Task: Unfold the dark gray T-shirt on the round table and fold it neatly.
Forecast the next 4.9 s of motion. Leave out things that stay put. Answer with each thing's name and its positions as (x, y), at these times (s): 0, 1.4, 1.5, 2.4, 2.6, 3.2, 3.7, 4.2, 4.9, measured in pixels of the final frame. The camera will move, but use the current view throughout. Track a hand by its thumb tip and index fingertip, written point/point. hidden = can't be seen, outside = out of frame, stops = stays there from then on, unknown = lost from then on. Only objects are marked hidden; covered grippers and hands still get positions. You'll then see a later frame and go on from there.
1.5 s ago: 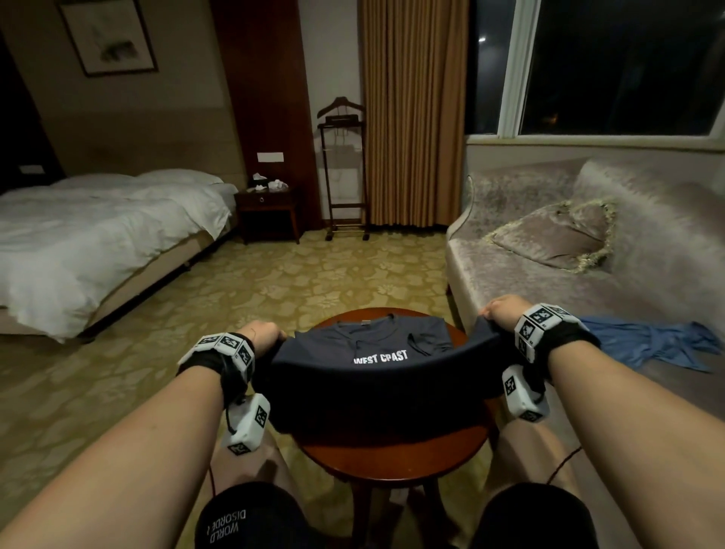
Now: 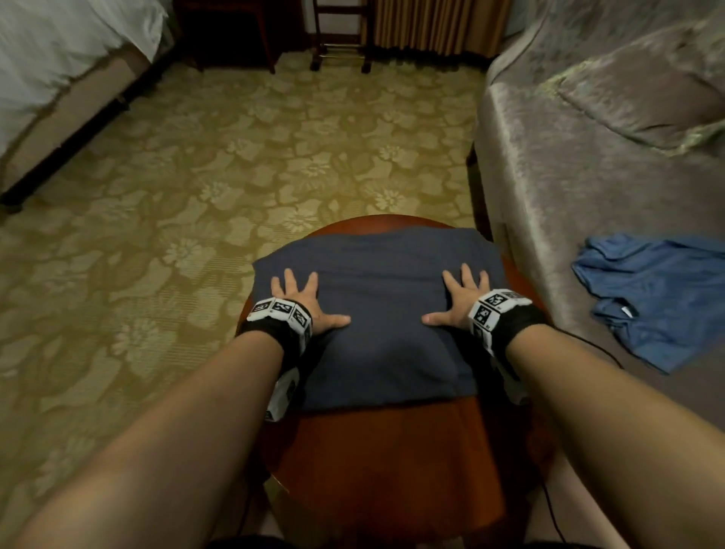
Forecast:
dark gray T-shirt: (382, 315) (388, 321) (388, 321) (400, 323) (430, 323) (447, 317) (425, 322) (400, 287) (397, 296)
left hand: (349, 317)/(311, 272) (300, 294)/(285, 296) (300, 290)/(285, 293) (355, 287)/(342, 259) (412, 281)/(397, 237) (452, 344)/(422, 303) (419, 387)/(404, 299) (371, 314)/(352, 283) (382, 317)/(341, 275)
right hand: (421, 318)/(445, 272) (401, 344)/(429, 287) (399, 344)/(427, 286) (464, 298)/(461, 306) (476, 282)/(468, 305) (466, 318)/(475, 309) (488, 287)/(471, 270) (443, 302)/(458, 280) (454, 275)/(463, 264)

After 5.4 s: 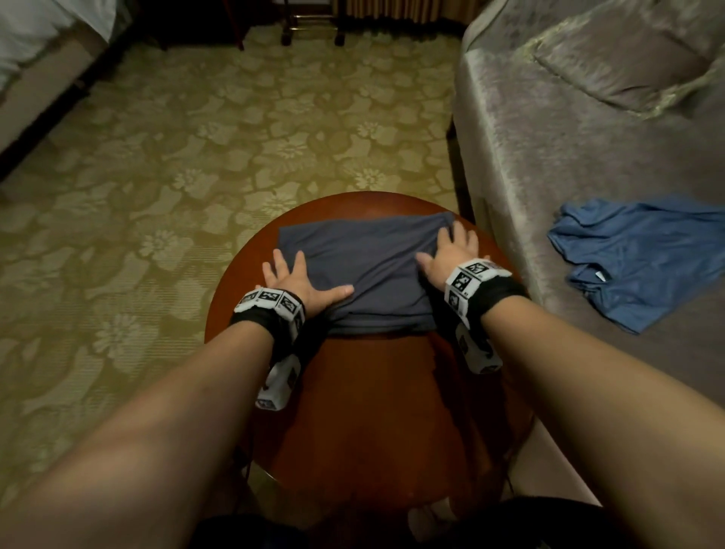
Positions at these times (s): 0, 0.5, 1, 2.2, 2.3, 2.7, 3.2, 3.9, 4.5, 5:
dark gray T-shirt: (372, 274) (366, 288) (362, 290) (399, 297) (399, 298) (382, 298) (384, 301) (452, 226) outside outside
left hand: (349, 290)/(297, 252) (310, 302)/(284, 303) (291, 263)/(306, 251) (382, 310)/(361, 282) (370, 300)/(366, 264) (375, 317)/(322, 266) (362, 288)/(344, 257) (432, 189)/(413, 169) outside outside
right hand: (418, 252)/(443, 227) (387, 314)/(408, 273) (413, 287)/(409, 294) (425, 280)/(431, 293) (443, 270)/(456, 282) (418, 259)/(442, 249) (422, 287)/(454, 243) (531, 277)/(567, 235) unknown

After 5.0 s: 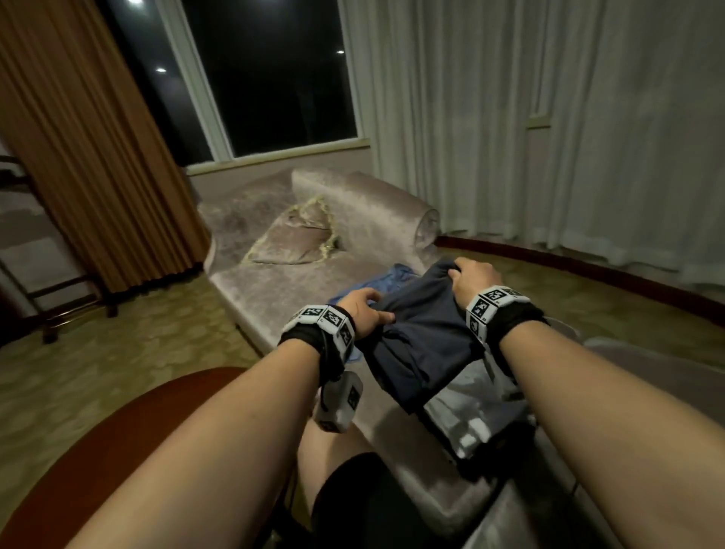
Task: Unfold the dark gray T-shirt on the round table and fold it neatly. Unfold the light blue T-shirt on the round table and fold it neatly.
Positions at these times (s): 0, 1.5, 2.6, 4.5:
dark gray T-shirt: (423, 334) (481, 344) hidden hidden
light blue T-shirt: (383, 284) (383, 284) (307, 308) outside
left hand: (394, 314)/(382, 301) (273, 357)/(259, 364) (284, 377)/(262, 368) outside
right hand: (451, 271)/(455, 272) (328, 350)/(335, 351) (328, 362)/(332, 357) outside

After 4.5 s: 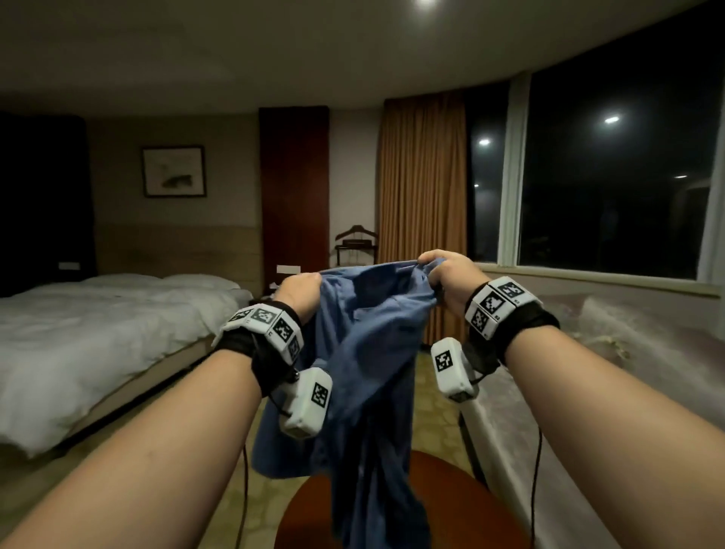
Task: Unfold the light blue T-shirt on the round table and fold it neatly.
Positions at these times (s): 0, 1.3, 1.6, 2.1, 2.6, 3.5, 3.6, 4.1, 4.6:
light blue T-shirt: (362, 385) (386, 420) (390, 415) (418, 383) (412, 495) outside outside outside outside
left hand: (312, 278)/(317, 283) (307, 248)/(303, 271) (318, 241)/(311, 268) (337, 176)/(313, 210) (328, 344)/(321, 348) (333, 477)/(315, 465) (327, 487)/(307, 481) (280, 486)/(274, 490) (291, 486)/(270, 487)
right hand: (436, 287)/(418, 266) (472, 316)/(469, 319) (501, 268)/(508, 293) (577, 184)/(556, 210) (485, 329)/(494, 351) (423, 463)/(428, 450) (407, 465)/(408, 459) (348, 537)/(362, 490) (343, 534)/(362, 487)

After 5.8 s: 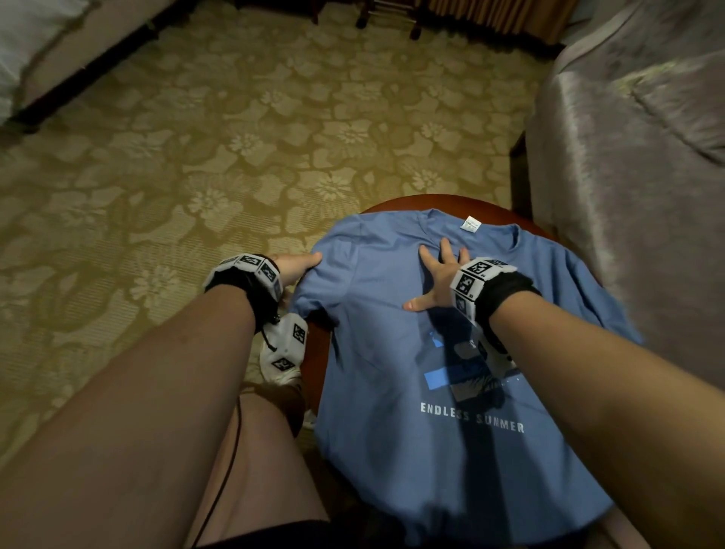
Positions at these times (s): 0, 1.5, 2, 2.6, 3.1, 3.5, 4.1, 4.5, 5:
light blue T-shirt: (447, 362) (451, 368) (464, 365) (487, 369) (491, 368) (497, 370) (476, 374) (488, 378) (484, 377)
left hand: (322, 254)/(298, 260) (336, 233)/(350, 218) (418, 275)/(413, 260) (569, 353)/(539, 282) (576, 348)/(541, 281) (583, 338)/(539, 278) (516, 257)/(492, 256) (500, 289)/(491, 287) (488, 266)/(511, 277)
right hand: (403, 308)/(423, 246) (423, 297)/(451, 251) (600, 317)/(624, 307) (695, 307)/(688, 304) (644, 314)/(628, 328) (665, 338)/(666, 324) (625, 277)/(627, 277) (538, 313)/(572, 324) (544, 355)/(548, 362)

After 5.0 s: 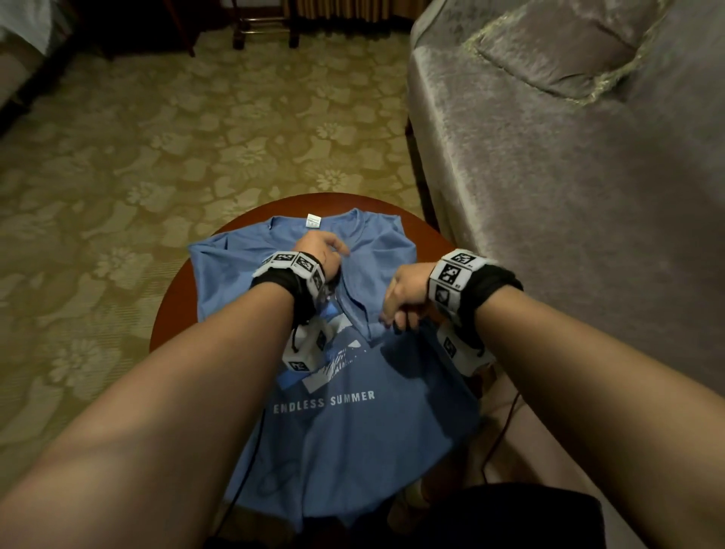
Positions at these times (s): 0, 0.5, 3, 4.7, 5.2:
light blue T-shirt: (340, 357) (343, 358) (321, 367) (306, 322) (292, 337)
left hand: (327, 253)/(346, 257) (354, 263)/(333, 261) (212, 367)/(195, 380) (70, 292)/(28, 289) unknown
right hand: (384, 320)/(389, 325) (385, 238)/(373, 227) (425, 377)/(439, 319) (503, 223)/(514, 220) outside/(698, 95)

